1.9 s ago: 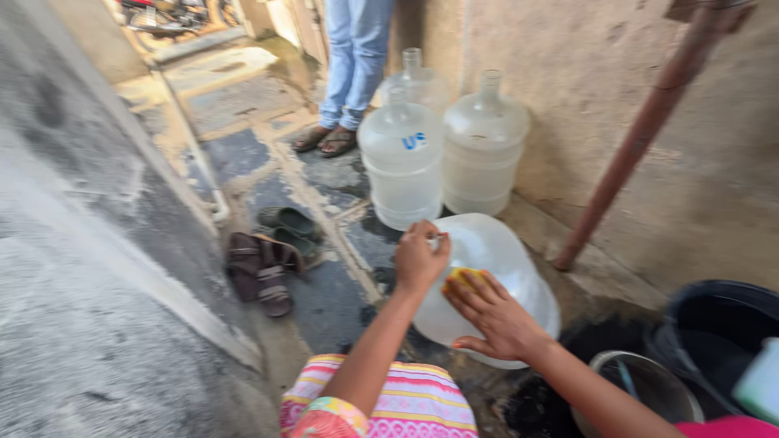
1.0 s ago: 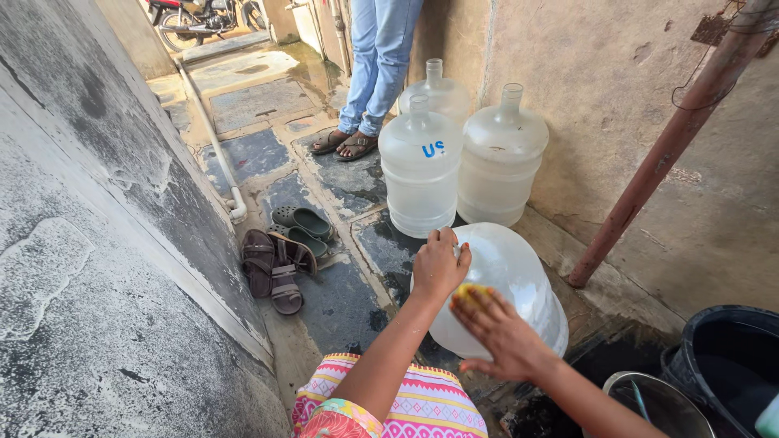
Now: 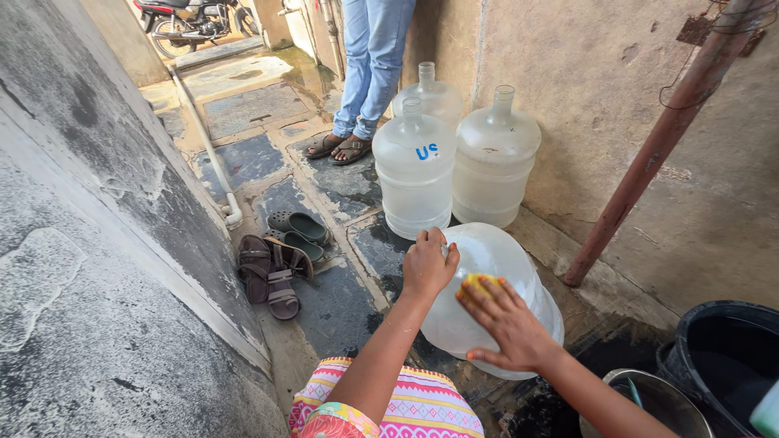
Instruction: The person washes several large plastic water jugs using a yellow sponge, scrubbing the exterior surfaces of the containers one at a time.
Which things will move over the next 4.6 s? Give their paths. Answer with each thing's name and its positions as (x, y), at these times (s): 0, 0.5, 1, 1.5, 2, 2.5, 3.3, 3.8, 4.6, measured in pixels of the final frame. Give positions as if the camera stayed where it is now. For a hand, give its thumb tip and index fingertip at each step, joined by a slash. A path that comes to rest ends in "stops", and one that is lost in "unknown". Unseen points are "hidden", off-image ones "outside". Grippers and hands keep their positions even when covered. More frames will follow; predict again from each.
large clear plastic water jug: (491, 298) (482, 299) (468, 298) (477, 304) (468, 299) (483, 299) (484, 297) (482, 303) (456, 299)
yellow sponge: (478, 285) (505, 255) (506, 252) (511, 250) (468, 278) (510, 251) (511, 264) (526, 270) (478, 265)
left hand: (453, 246)/(440, 241) (451, 251)/(440, 242) (438, 247)/(426, 240) (445, 251)/(433, 243) (434, 247)/(421, 242) (440, 248)/(428, 241) (444, 246)/(433, 241) (441, 250)/(429, 242) (412, 248)/(400, 241)
right hand: (465, 353)/(462, 293) (496, 300)/(496, 261) (514, 268)/(514, 246) (504, 280)/(515, 247) (456, 349)/(458, 287) (499, 289)/(508, 248) (490, 307)/(511, 261) (521, 296)/(529, 267) (455, 321)/(477, 265)

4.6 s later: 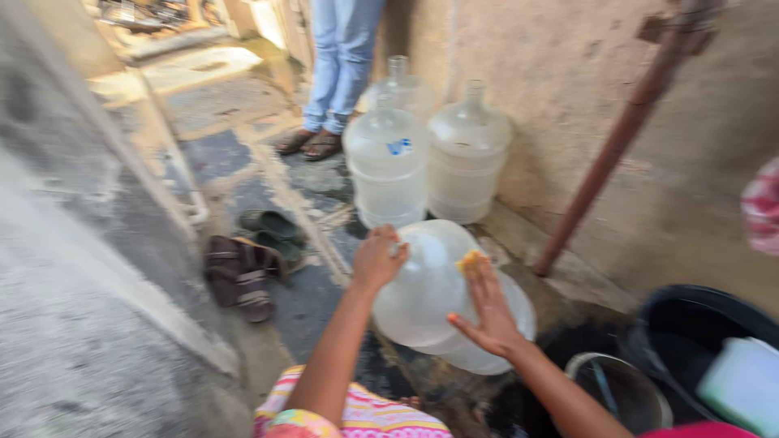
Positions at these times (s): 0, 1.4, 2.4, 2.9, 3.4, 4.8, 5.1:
large clear plastic water jug: (449, 296) (473, 292) (474, 291) (476, 288) (470, 288) (474, 293) (476, 297)
yellow sponge: (470, 262) (476, 256) (483, 264) (485, 280) (482, 273) (477, 273) (477, 270)
left hand: (405, 246)/(393, 239) (439, 245)/(424, 238) (446, 260)/(436, 250) (444, 260)/(434, 251) (441, 258)/(433, 248) (447, 260)/(432, 243) (451, 267)/(439, 248)
right hand: (448, 318)/(469, 261) (462, 302)/(463, 255) (470, 318)/(470, 266) (468, 347)/(469, 284) (470, 334)/(467, 278) (465, 336)/(464, 277) (469, 323)/(464, 272)

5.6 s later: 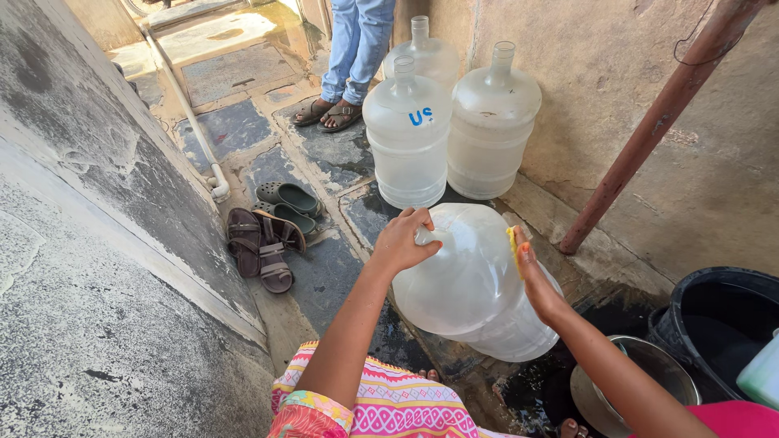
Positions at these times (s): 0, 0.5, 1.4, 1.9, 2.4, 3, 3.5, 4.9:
yellow sponge: (512, 242) (507, 250) (522, 261) (559, 332) (562, 329) (545, 271) (509, 254) (521, 242)
left hand: (439, 247)/(428, 230) (426, 235)/(412, 230) (419, 236)/(406, 230) (417, 230)/(403, 225) (419, 234)/(407, 229) (420, 233)/(407, 229) (424, 227)/(409, 223) (448, 258)/(437, 223)
right hand: (522, 248)/(521, 228) (504, 266)/(514, 240) (522, 274)/(529, 255) (601, 305)/(541, 304) (603, 302)/(538, 312) (559, 258)/(546, 271) (531, 257)/(513, 237) (518, 253)/(527, 230)

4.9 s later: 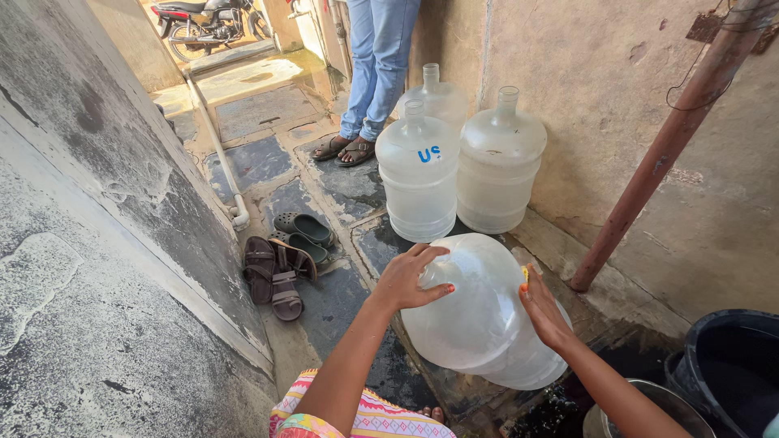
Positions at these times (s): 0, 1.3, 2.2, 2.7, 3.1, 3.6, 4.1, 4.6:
yellow sponge: (525, 276) (490, 275) (517, 280) (486, 298) (492, 285) (495, 289) (510, 291) (508, 292)
left hand: (450, 289)/(441, 255) (432, 254)/(422, 254) (431, 257)/(418, 251) (442, 264)/(428, 256) (455, 269)/(439, 256) (463, 275)/(451, 258) (474, 276)/(462, 261) (473, 276)/(461, 260)
right hand: (521, 287)/(531, 264) (483, 314)/(489, 266) (521, 294)/(521, 263) (468, 352)/(465, 296) (478, 333)/(481, 277) (486, 341)/(488, 281) (494, 348)/(500, 284) (494, 349)/(500, 283)

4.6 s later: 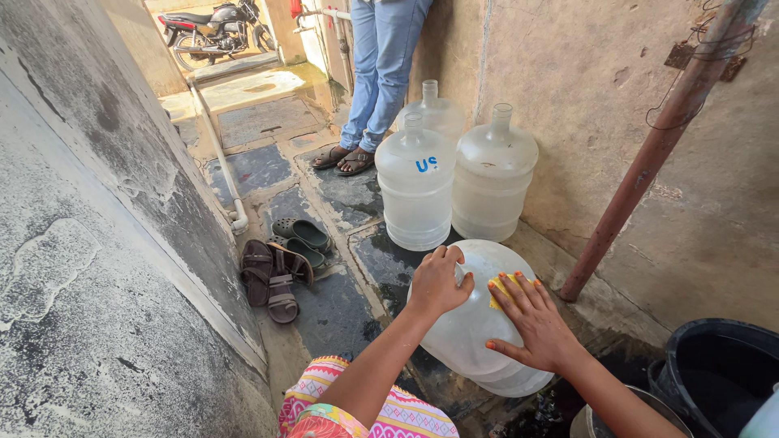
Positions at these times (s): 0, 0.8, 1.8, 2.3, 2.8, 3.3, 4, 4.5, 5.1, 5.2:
yellow sponge: (502, 291) (519, 285) (501, 275) (505, 282) (478, 316) (526, 281) (494, 279) (501, 284) (488, 283) (493, 285)
left hand: (469, 276)/(458, 261) (486, 276)/(476, 256) (467, 274)/(458, 256) (476, 273)/(467, 258) (467, 264)/(456, 252) (452, 265)/(439, 251) (447, 273)/(438, 257) (461, 267)/(439, 248) (451, 266)/(432, 253) (449, 266)/(431, 253)
right hand: (488, 344)/(494, 282) (503, 335)/(511, 278) (492, 316)/(502, 264) (500, 325)/(500, 275) (471, 379)/(462, 317) (518, 292)/(526, 266) (481, 334)/(479, 275) (482, 346)/(478, 284) (475, 345)/(476, 282) (474, 345)/(473, 282)

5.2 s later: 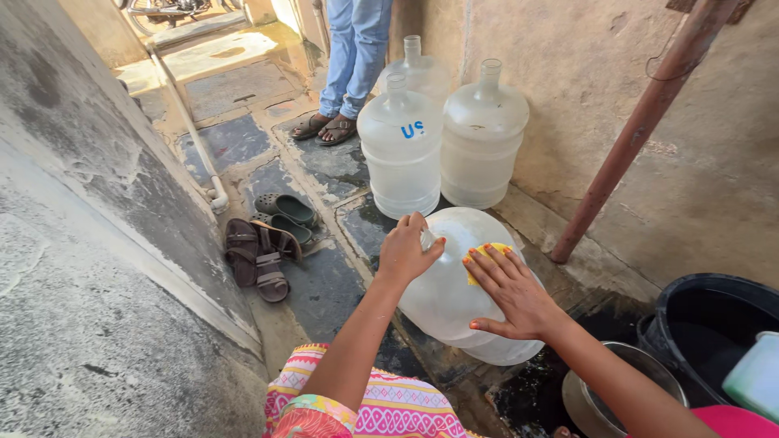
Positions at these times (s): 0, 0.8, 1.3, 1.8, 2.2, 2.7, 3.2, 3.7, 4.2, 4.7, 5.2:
large clear plastic water jug: (469, 285) (468, 283) (468, 285) (468, 284) (467, 282) (485, 286) (465, 283) (468, 280) (459, 285) (472, 272) (471, 279)
yellow sponge: (486, 260) (486, 261) (487, 262) (490, 259) (488, 259) (503, 255) (532, 279) (515, 263) (536, 299) (494, 246) (550, 353)
left hand: (439, 241)/(419, 228) (442, 241)/(423, 227) (441, 242)/(423, 228) (441, 242)/(423, 226) (440, 242)/(422, 226) (449, 242)/(432, 226) (427, 238)/(410, 223) (418, 239)/(402, 225) (411, 243)/(398, 229) (406, 242)/(394, 230) (408, 243)/(392, 233)

